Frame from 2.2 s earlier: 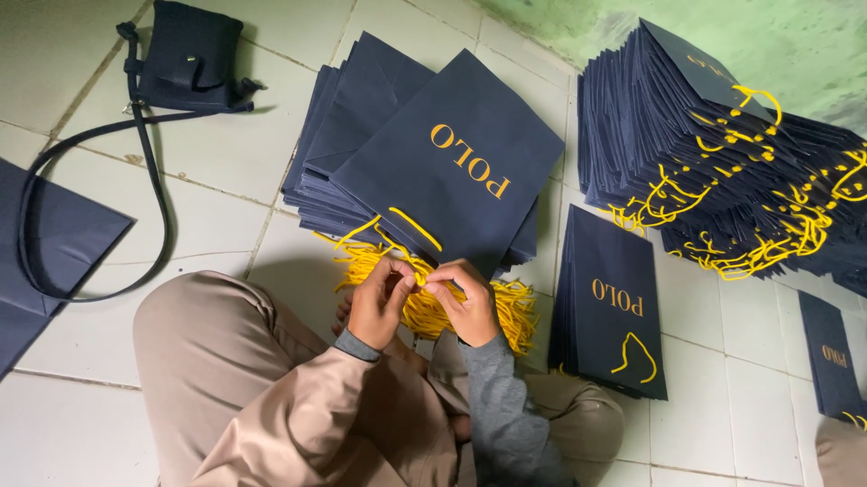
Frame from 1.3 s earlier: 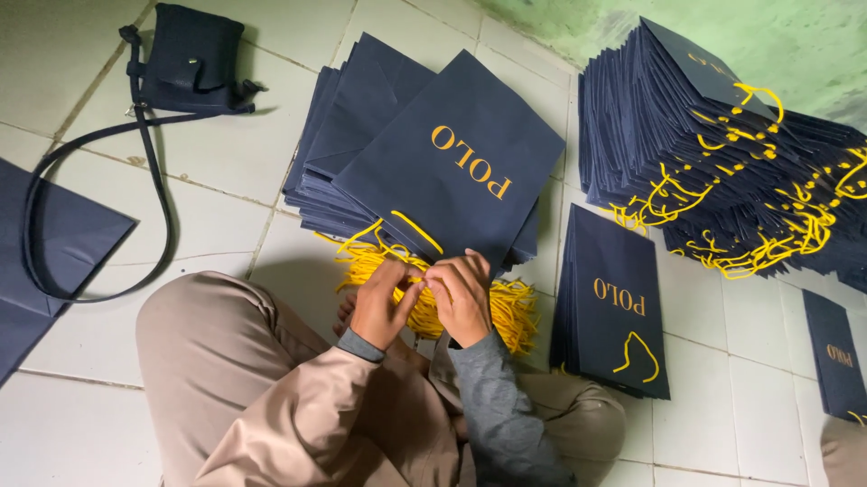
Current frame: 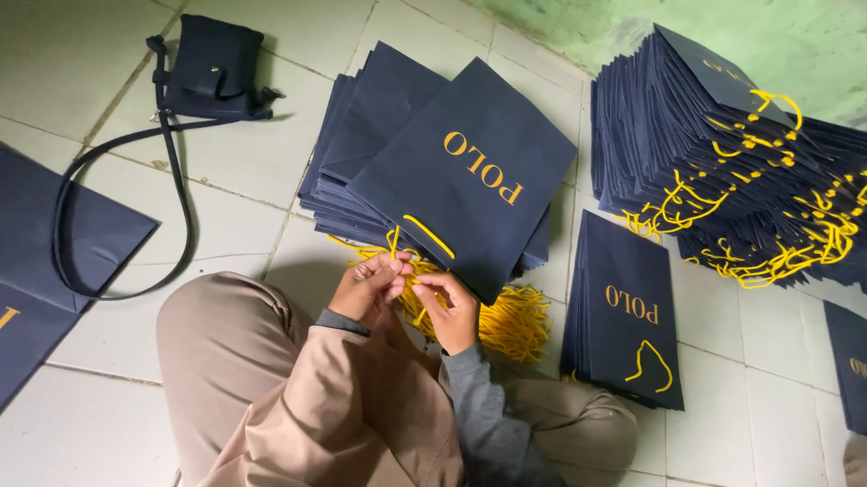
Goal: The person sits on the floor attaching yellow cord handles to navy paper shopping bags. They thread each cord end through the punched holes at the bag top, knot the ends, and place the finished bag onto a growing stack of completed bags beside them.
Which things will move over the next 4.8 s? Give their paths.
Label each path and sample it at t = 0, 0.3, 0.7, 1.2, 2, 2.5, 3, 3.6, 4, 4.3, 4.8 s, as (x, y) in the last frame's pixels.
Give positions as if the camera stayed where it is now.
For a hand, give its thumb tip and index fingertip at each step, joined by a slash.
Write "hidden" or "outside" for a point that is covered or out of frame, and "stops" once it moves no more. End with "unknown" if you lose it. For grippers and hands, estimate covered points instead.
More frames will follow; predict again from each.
yellow cord handle: (431, 235) (434, 245) (395, 255) (395, 253) (395, 257) (392, 257) (394, 259) (408, 254) (451, 252) stops
left hand: (399, 260)/(405, 255) (398, 265)/(397, 260) (389, 261)/(393, 255) (388, 262)/(390, 256) (392, 263)/(389, 258) (381, 256)/(382, 256) (383, 261)/(383, 257) (398, 268)/(398, 263) (409, 272)/(401, 259) (407, 271)/(406, 263) (405, 283)/(403, 275)
right hand: (415, 287)/(417, 280) (416, 285)/(414, 283) (402, 248)/(395, 241) (397, 255)/(394, 246) (398, 262)/(395, 254) (406, 257)/(395, 257) (408, 262)/(397, 256) (421, 250)/(417, 252) (413, 264)/(408, 261) (413, 266)/(408, 263) (418, 273)/(415, 269)

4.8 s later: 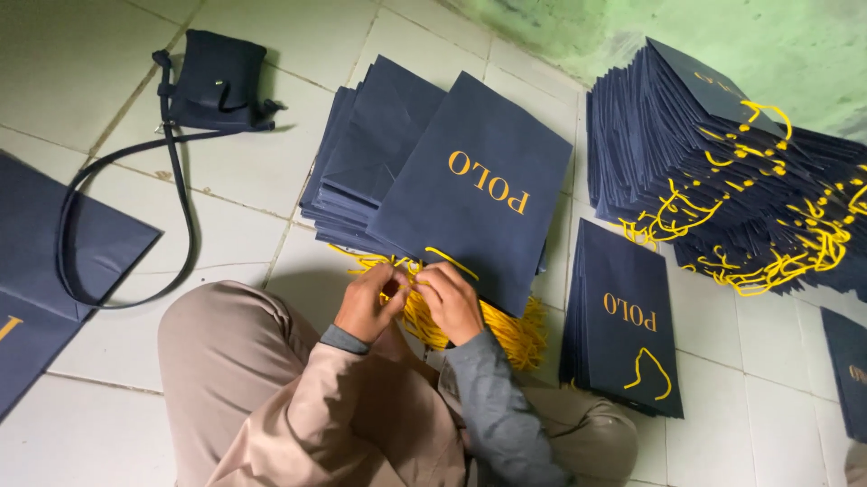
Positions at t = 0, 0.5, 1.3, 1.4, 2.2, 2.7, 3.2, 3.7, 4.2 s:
navy POLO paper bag: (471, 189) (473, 192) (464, 197) (467, 196) (466, 203) (489, 206) (540, 249) (623, 287) (653, 328)
yellow cord handle: (452, 260) (429, 256) (422, 296) (424, 295) (475, 241) (499, 239) (575, 277) (654, 313) (667, 357)
left hand: (406, 292)/(405, 283) (402, 268)/(406, 258) (428, 286)/(402, 252) (429, 287)/(402, 254) (421, 285)/(396, 258) (374, 278)/(410, 308) (437, 297)/(444, 282) (567, 333)/(564, 296) (594, 357)/(573, 321)
right hand: (419, 281)/(416, 278) (436, 264)/(435, 260) (453, 298)/(449, 294) (460, 291)/(454, 292) (522, 288)/(533, 267) (511, 325)/(516, 304) (612, 350)/(602, 341) (663, 386)/(675, 381) (693, 415)/(683, 423)

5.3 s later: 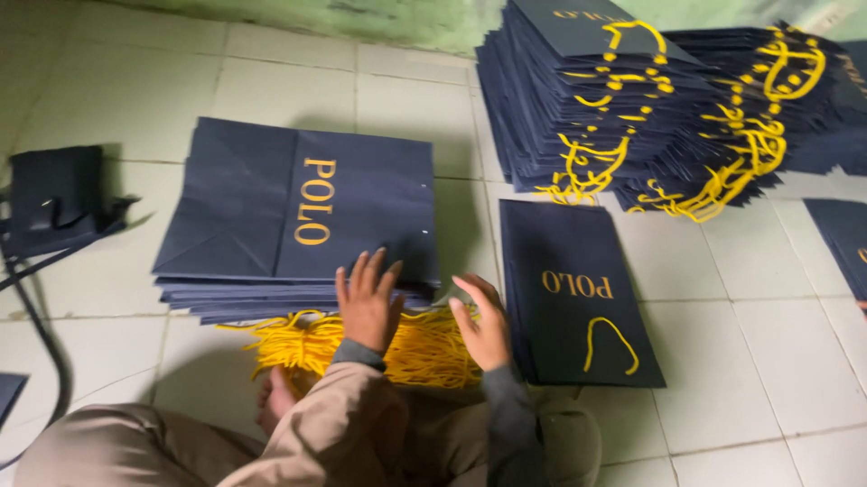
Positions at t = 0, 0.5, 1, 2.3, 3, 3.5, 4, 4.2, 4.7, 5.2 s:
navy POLO paper bag: (298, 203) (327, 205) (296, 248) (324, 215) (324, 215) (324, 215) (324, 215) (343, 242) (333, 264) (330, 267)
yellow cord handle: hidden hidden hidden hidden (371, 365) (352, 311) (343, 304) (341, 340) (307, 362) (302, 363)
left hand: (401, 297)/(400, 265) (418, 301)/(416, 267) (275, 377)/(290, 363) (275, 345)/(265, 327) (346, 371)/(349, 363) (336, 357)/(333, 333) (342, 356)/(334, 329) (334, 358)/(331, 341) (322, 369)/(321, 362) (329, 368)/(328, 369)
right hand: (454, 300)/(453, 278) (421, 279)/(419, 254) (406, 350)/(399, 319) (355, 366)/(355, 347) (394, 378)/(396, 369) (365, 323)/(347, 315) (347, 325)/(341, 317) (340, 365)/(335, 356) (316, 363)/(302, 359) (310, 365)/(297, 361)

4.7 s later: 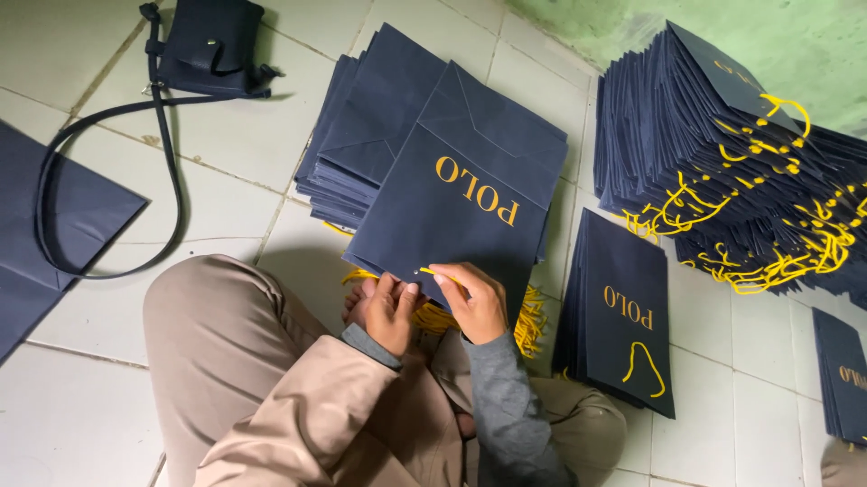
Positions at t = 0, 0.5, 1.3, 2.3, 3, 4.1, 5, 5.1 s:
yellow cord handle: (431, 272) (422, 271) hidden (436, 269) (424, 259) (463, 289) (457, 241) (457, 241)
left hand: (417, 285)/(416, 278) (419, 286)/(416, 287) (415, 289)/(414, 278) (408, 268)/(410, 272) (396, 291)/(392, 285) (430, 283)/(419, 266) (437, 289)/(423, 266) (434, 290)/(422, 267)
right hand: (437, 275)/(428, 268) (428, 276)/(420, 268) (418, 268)/(418, 268) (417, 273)/(424, 256) (428, 274)/(429, 250) (526, 325)/(528, 315) (455, 285)/(459, 267) (453, 285)/(459, 263)

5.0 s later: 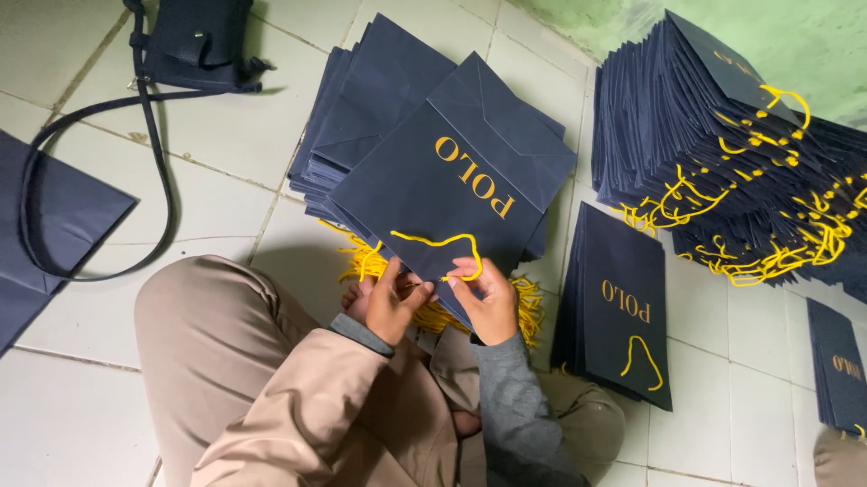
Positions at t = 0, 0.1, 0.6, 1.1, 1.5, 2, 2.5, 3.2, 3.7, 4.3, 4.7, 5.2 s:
navy POLO paper bag: (461, 187) (461, 187) (461, 186) (465, 182) (462, 188) (461, 189) (459, 185) (473, 159) stops
yellow cord handle: (454, 238) (454, 237) (444, 242) (446, 239) (445, 238) (450, 238) (436, 204) (436, 221) (437, 221) (430, 218) stops
left hand: (432, 286)/(419, 263) (430, 287)/(417, 264) (432, 287)/(423, 257) (424, 290)/(422, 255) (435, 288)/(425, 253) (433, 286)/(427, 263) (435, 286)/(426, 261) (438, 312)/(436, 295) (431, 296)/(432, 279) (421, 287)/(419, 284) (411, 286)/(418, 284) (420, 284)/(420, 276)
right hand: (451, 283)/(455, 264) (450, 282)/(456, 261) (445, 281)/(443, 253) (444, 279)/(428, 263) (445, 280)/(447, 265) (441, 303)/(466, 245) (459, 277)/(460, 265) (446, 311)/(442, 302) (436, 322)/(435, 315) (430, 276)/(432, 269) (418, 283)/(420, 272) (431, 282)/(431, 276)

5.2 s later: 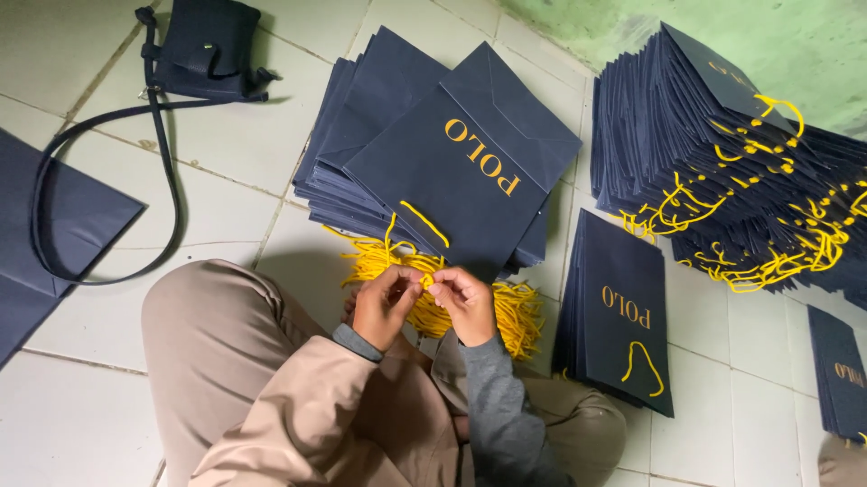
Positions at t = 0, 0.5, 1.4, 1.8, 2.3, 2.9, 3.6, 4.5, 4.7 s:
navy POLO paper bag: (469, 164) (469, 164) (469, 164) (469, 164) (469, 164) (469, 164) (470, 171) (456, 190) (456, 190)
yellow cord handle: (427, 222) (425, 221) (427, 222) (427, 222) (426, 223) (427, 221) (433, 235) (389, 257) (386, 257)
left hand: (420, 287)/(420, 279) (424, 286)/(422, 283) (412, 281)/(414, 279) (423, 288)/(417, 286) (430, 297)/(428, 289) (371, 250)/(373, 249) (401, 268)/(402, 266) (388, 265)/(389, 258) (384, 264)/(384, 258)
right hand: (431, 286)/(431, 280) (425, 286)/(427, 282) (440, 284)/(430, 276) (447, 277)/(441, 280) (438, 289)/(428, 288) (445, 301)/(437, 305) (409, 284)/(400, 283) (397, 255)/(393, 252) (393, 260)/(386, 250)

